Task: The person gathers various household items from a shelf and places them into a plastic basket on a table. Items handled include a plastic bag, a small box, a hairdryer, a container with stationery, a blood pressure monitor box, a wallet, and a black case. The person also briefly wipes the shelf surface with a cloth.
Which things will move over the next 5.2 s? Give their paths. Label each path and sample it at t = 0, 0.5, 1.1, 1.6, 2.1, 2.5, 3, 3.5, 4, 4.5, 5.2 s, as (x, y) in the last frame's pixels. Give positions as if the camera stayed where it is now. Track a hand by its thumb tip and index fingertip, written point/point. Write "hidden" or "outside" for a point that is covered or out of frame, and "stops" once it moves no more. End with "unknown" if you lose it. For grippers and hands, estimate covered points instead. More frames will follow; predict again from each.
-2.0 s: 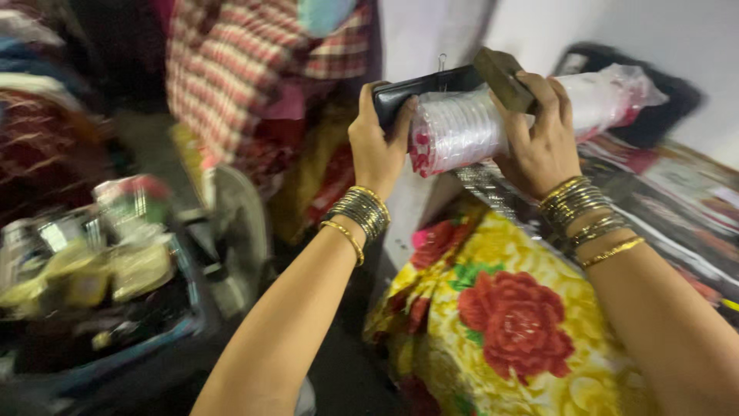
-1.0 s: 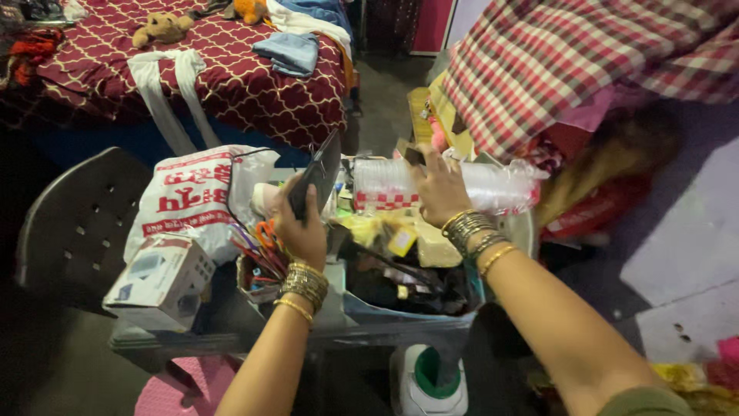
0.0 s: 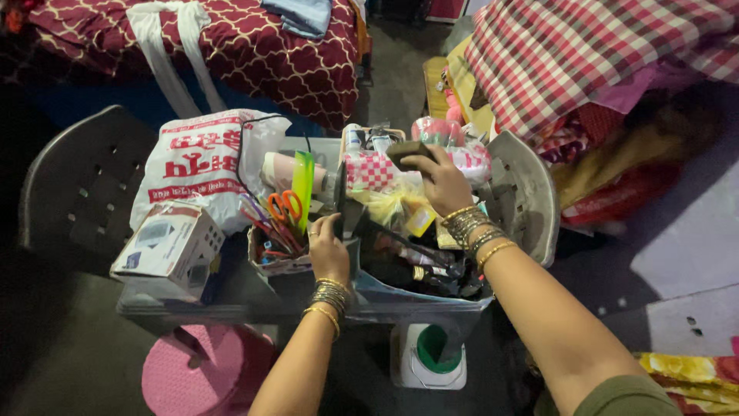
black wallet: (341, 202) (325, 182) (327, 190) stops
small olive-brown box: (409, 153) (424, 209) (446, 219) stops
orange card booklet: outside outside outside outside outside outside outside outside outside outside (730, 207)
left hand: (332, 238)/(336, 213) (332, 223)/(335, 202) (444, 188)/(462, 169) outside outside outside outside outside outside outside (633, 221)/(668, 190)
right hand: (421, 174)/(406, 158) (448, 230)/(432, 220) (520, 234)/(516, 221) outside outside outside outside outside outside outside (676, 235)/(685, 189)

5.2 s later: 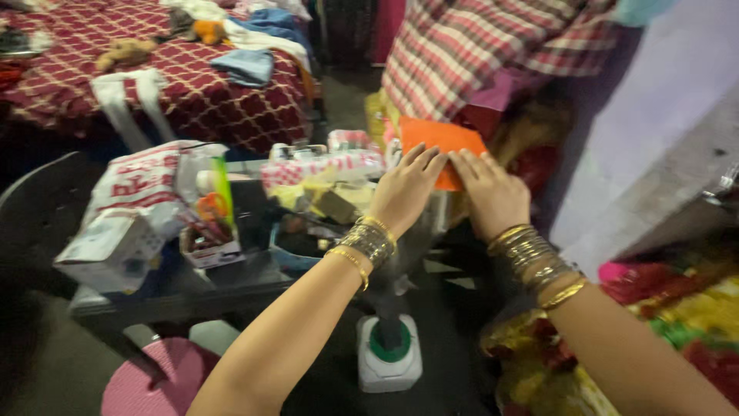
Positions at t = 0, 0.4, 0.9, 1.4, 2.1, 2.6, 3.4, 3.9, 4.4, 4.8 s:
orange card booklet: (441, 148) (320, 160) (298, 171) (298, 175) (325, 181) stops
left hand: (429, 178)/(441, 152) (315, 188)/(321, 167) (293, 204)/(304, 187) (312, 194)/(315, 177) (516, 165)/(540, 131) outside outside outside outside outside
right hand: (465, 185)/(456, 152) (346, 186)/(333, 166) (343, 204)/(325, 186) (367, 197)/(351, 174) (595, 195)/(580, 156) outside outside outside outside outside

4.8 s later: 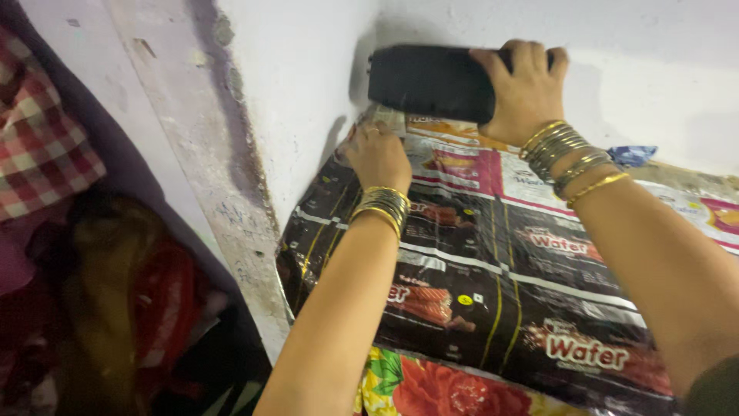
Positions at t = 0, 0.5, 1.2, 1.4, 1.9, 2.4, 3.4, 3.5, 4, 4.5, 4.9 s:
black case-shaped speaker: (450, 83) (575, 129) outside outside outside hidden hidden hidden hidden hidden hidden
left hand: (392, 139)/(377, 118) (412, 142)/(392, 79) outside unknown
right hand: (481, 125)/(477, 53) (591, 170)/(601, 97) outside/(529, 406) outside unknown

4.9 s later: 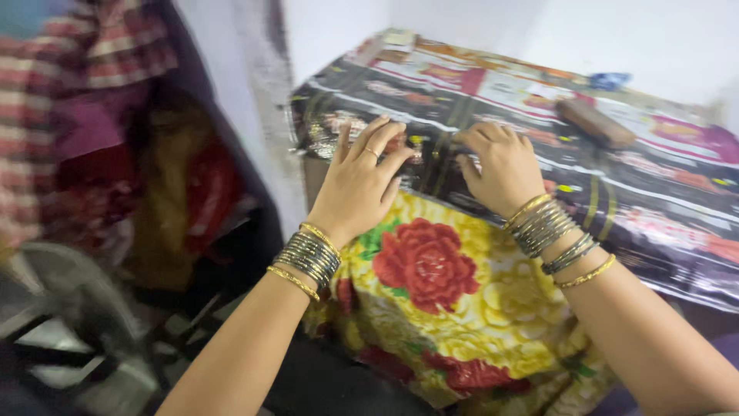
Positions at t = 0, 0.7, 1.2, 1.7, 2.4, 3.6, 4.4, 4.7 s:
brown wooden brush: (595, 122) (571, 82) (570, 75) (515, 37) (465, 38) (468, 32) (458, 9) (391, 2)
bunch of paper cards and ruler: (395, 44) (395, 44) (395, 44) (395, 44) (390, 42) (411, 1) (425, 111) (425, 111)
left hand: (398, 181)/(408, 153) (498, 106)/(491, 100) (510, 90)/(506, 91) (441, 59)/(435, 60) (380, 55)/(380, 59) (404, 12)/(405, 12) (370, 49)/(380, 47) (354, 69)/(354, 65)
right hand: (463, 160)/(458, 141) (571, 126)/(582, 93) (573, 110)/(591, 94) (524, 71)/(530, 61) (465, 71)/(474, 50) (468, 68)/(475, 47) (459, 41)/(466, 21) (400, 45)/(393, 30)

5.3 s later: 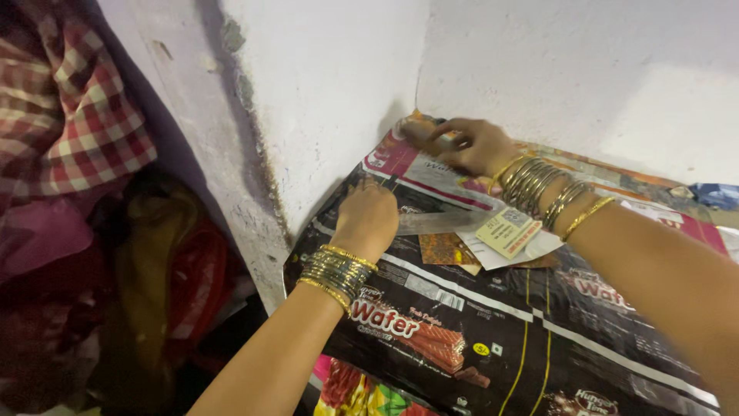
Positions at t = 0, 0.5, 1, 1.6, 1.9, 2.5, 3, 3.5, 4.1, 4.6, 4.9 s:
brown wooden brush: (427, 138) (444, 128) (455, 128) (451, 120) (492, 119) (509, 128) (495, 135) (505, 140) (533, 155) stops
left hand: (385, 205)/(377, 200) (386, 205)/(378, 204) (430, 154)/(424, 155) (424, 149)/(420, 149) (425, 151)/(425, 141) (443, 154)/(430, 133) (441, 155)/(435, 135) (446, 154)/(442, 137) (423, 136)/(411, 125) (427, 134)/(420, 130) (464, 160)/(467, 156)
right hand: (446, 163)/(438, 140) (451, 146)/(452, 128) (464, 147)/(473, 140) (458, 137)/(454, 116) (473, 136)/(491, 135) (502, 133)/(507, 136) (490, 153)/(488, 138) (511, 157)/(496, 135) (525, 178)/(526, 149) stops

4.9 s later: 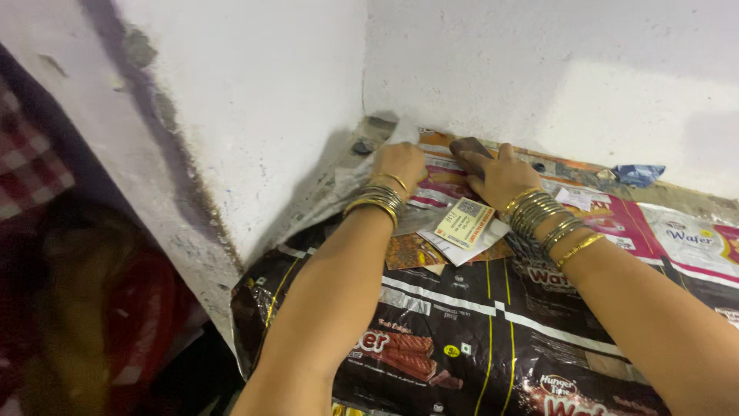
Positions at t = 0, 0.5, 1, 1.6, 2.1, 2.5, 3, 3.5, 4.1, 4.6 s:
brown wooden brush: (473, 155) (470, 155) (470, 155) (468, 153) (491, 159) (489, 152) (566, 172) (595, 186) (634, 178) (644, 187)
left hand: (408, 165)/(411, 160) (429, 188)/(434, 178) (440, 196)/(447, 188) (393, 155)/(388, 151) (417, 172)/(406, 159) (435, 177)/(430, 156) (441, 178)/(435, 161) (526, 200)/(526, 190) (570, 207)/(553, 181) (566, 203)/(561, 186)
right hand: (469, 182)/(465, 149) (468, 182)/(464, 148) (470, 182)/(459, 147) (466, 173)/(467, 140) (494, 176)/(485, 157) (491, 175)/(496, 161) (560, 184)/(548, 165) (603, 209)/(597, 184) (631, 202)/(630, 176) (647, 210)/(646, 184)

